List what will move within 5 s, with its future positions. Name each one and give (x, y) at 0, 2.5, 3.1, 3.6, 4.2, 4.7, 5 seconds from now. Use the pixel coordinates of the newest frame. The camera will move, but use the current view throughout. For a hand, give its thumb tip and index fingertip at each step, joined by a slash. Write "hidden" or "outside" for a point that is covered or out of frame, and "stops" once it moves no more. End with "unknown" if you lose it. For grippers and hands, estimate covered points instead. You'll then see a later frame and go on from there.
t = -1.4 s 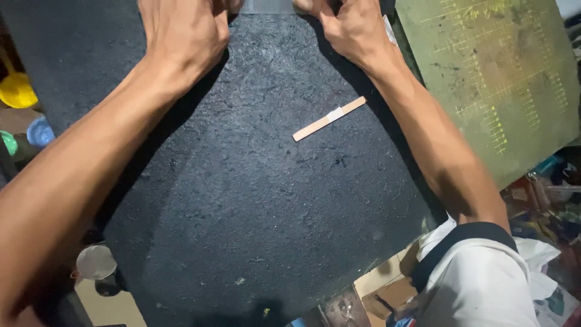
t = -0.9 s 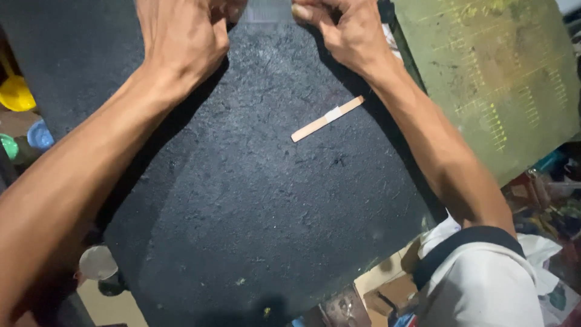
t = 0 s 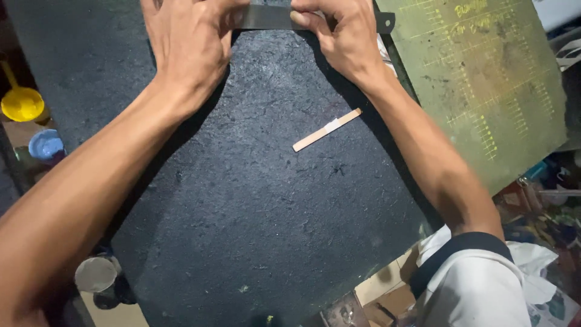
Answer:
steel ruler: (271, 17) hidden (407, 129) (352, 149) (357, 193) (356, 189) (357, 188)
left hand: (229, 15)/(242, 11) (341, 183)/(351, 163) (339, 152)/(310, 148) (295, 116)/(324, 95) (322, 191)/(342, 139) (316, 207)/(343, 142) (318, 205)/(343, 154)
right hand: (296, 11)/(294, 7) (365, 70)/(362, 68) (375, 114)/(388, 62) (387, 193)/(371, 162) (358, 222)/(346, 187) (356, 216)/(342, 179) (351, 211)/(340, 178)

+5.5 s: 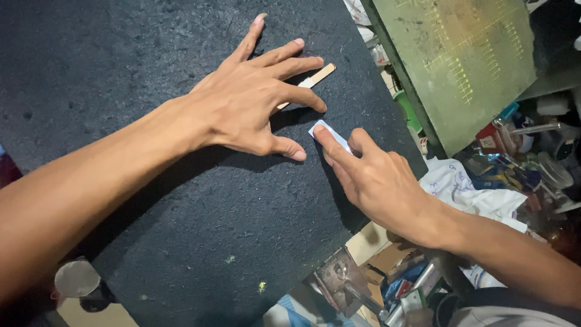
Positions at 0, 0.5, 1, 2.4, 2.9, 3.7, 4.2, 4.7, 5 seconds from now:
steel ruler: (339, 141) (338, 139) (431, 253) (426, 253) (417, 262) (449, 261) (361, 142) (385, 150) (396, 152)
left hand: (303, 163)/(322, 108) (302, 163)/(322, 110) (303, 154)/(324, 108) (298, 135)/(323, 108) (298, 133)/(322, 109) (323, 140)/(319, 108) (317, 117)/(318, 107) (298, 108)/(306, 99) (302, 112)/(310, 101)
right hand: (332, 164)/(318, 129) (328, 160)/(315, 126) (337, 151)/(319, 118) (328, 152)/(319, 127) (324, 150)/(318, 127) (350, 151)/(346, 129) (362, 164)/(365, 143) (384, 165)/(389, 145) (395, 170)/(400, 148)

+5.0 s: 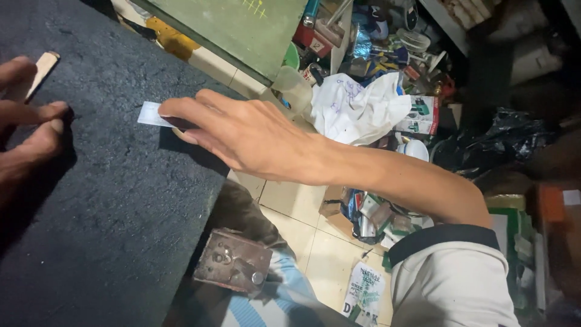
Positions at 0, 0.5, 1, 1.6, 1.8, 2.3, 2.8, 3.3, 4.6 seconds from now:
steel ruler: (168, 117) (181, 125) (311, 140) (303, 134) (296, 133) (294, 142) (321, 155) (353, 175) (363, 180)
left hand: (59, 130)/(62, 111) (51, 124)/(56, 108) (62, 122)/(64, 108) (55, 125)/(59, 106) (61, 128)/(65, 113) (48, 137)/(48, 142) (65, 139)/(61, 170) (65, 119)/(55, 162) (227, 116)/(229, 127)
right hand: (185, 135)/(167, 111) (187, 140)/(173, 115) (175, 141)/(157, 114) (172, 141)/(155, 117) (170, 138)/(151, 116) (179, 141)/(169, 126) (215, 149)/(206, 126) (241, 153)/(226, 126) (278, 160)/(266, 132)

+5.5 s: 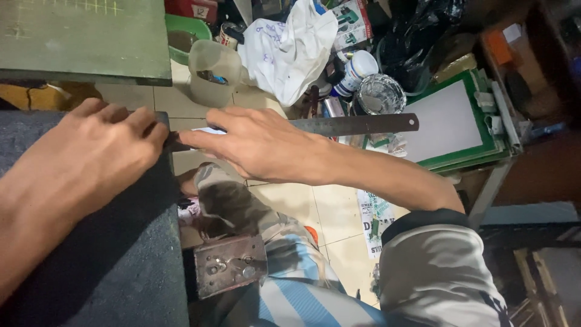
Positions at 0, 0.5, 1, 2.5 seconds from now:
steel ruler: (298, 127) (306, 127) (298, 127) (175, 105)
left hand: (141, 142)/(142, 141) (159, 115)/(155, 134) (143, 133)/(136, 138) outside
right hand: (209, 154)/(181, 134) (204, 179)/(191, 136) (218, 146)/(178, 132) (91, 172)/(45, 176)

